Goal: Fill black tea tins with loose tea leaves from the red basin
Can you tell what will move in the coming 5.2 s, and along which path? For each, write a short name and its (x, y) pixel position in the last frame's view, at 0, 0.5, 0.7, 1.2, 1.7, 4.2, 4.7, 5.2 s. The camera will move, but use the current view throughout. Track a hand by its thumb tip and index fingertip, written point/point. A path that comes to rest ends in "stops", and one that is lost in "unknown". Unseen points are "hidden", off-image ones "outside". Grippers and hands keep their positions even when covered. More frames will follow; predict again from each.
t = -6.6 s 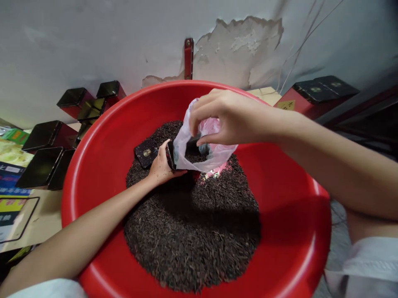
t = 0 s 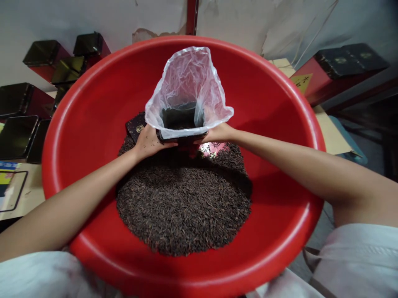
black and red tea tin with plastic liner: (182, 126) (212, 87) (218, 86) (214, 96) (216, 97) (201, 129) stops
handful of dark tea leaves: hidden hidden hidden hidden hidden hidden (181, 162) (171, 166)
left hand: (179, 143)/(169, 123) (199, 158)/(203, 152) (223, 142)/(221, 129) (212, 168)/(211, 159) (192, 143)/(195, 135) (199, 159)/(199, 170) (175, 145)/(182, 149) (163, 146)/(168, 146)
right hand: (192, 145)/(189, 120) (212, 99)/(231, 57) (215, 99)/(234, 60) (211, 108)/(226, 72) (209, 110)/(231, 85) unknown

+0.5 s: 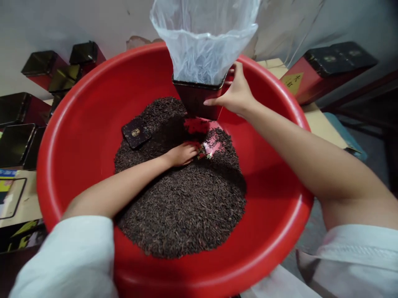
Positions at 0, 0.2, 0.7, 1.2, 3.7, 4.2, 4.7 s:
black and red tea tin with plastic liner: (200, 91) (207, 90) (204, 99) (207, 100) (191, 131) stops
handful of dark tea leaves: hidden hidden hidden hidden hidden (175, 165) (163, 169)
left hand: (194, 160)/(198, 154) (218, 143)/(216, 130) (207, 170)/(207, 160) (188, 146)/(191, 137) (193, 161)/(194, 172) (168, 148)/(176, 152) (154, 149)/(161, 150)
right hand: (202, 102)/(219, 62) (206, 102)/(223, 64) (203, 110)/(216, 75) (202, 112)/(222, 87) unknown

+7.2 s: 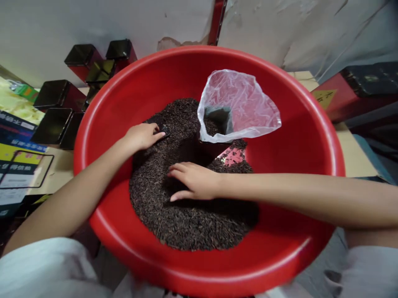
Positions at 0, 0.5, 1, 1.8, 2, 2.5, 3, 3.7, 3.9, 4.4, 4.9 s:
handful of dark tea leaves: hidden hidden (186, 173) (217, 100) (215, 103) hidden hidden hidden hidden hidden hidden
left hand: (163, 134)/(157, 133) (159, 131)/(152, 131) (166, 145)/(158, 144) (169, 150)/(161, 147) (169, 150)/(161, 147) (168, 145)/(160, 142) (166, 144)/(158, 140) (166, 149)/(158, 145) (168, 150)/(159, 146) (166, 138)/(160, 135) (165, 138)/(159, 134)
right hand: (171, 201)/(170, 176) (148, 183)/(149, 155) (185, 192)/(179, 180) (218, 110)/(207, 101) (212, 108)/(208, 106) (204, 96)/(215, 109) (212, 97)/(209, 113) (203, 99)/(220, 108) (215, 106)/(211, 109) (183, 210)/(187, 169) (189, 187)/(188, 175)

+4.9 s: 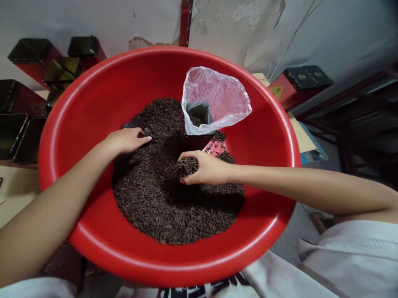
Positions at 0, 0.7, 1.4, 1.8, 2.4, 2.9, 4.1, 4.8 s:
handful of dark tea leaves: (186, 168) (237, 82) hidden hidden hidden hidden hidden hidden
handful of dark tea leaves: hidden hidden hidden hidden hidden hidden (204, 79) (198, 97)
right hand: (181, 182)/(179, 171) (222, 95)/(218, 93) (199, 95)/(197, 100) (194, 103)/(196, 111) (164, 133)/(166, 118) (154, 194)/(154, 164) (197, 95)/(194, 89) (183, 111)/(195, 107)

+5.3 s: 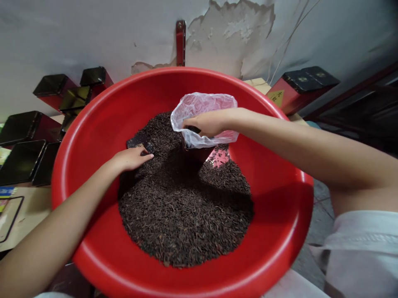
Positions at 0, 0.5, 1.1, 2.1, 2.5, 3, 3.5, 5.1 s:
handful of dark tea leaves: hidden hidden hidden (196, 172) (215, 146) hidden hidden hidden
left hand: (153, 155)/(147, 154) (153, 155)/(147, 154) (155, 158)/(148, 157) (156, 159)/(148, 157) (156, 158)/(149, 156) (155, 158)/(149, 157) (200, 154)/(206, 137) unknown
right hand: (196, 137)/(183, 131) (196, 133)/(199, 135) (183, 218)/(174, 183) (189, 193)/(191, 185) (202, 174)/(206, 168) (192, 128)/(187, 118) (224, 96)/(229, 89) (230, 132)/(232, 137)

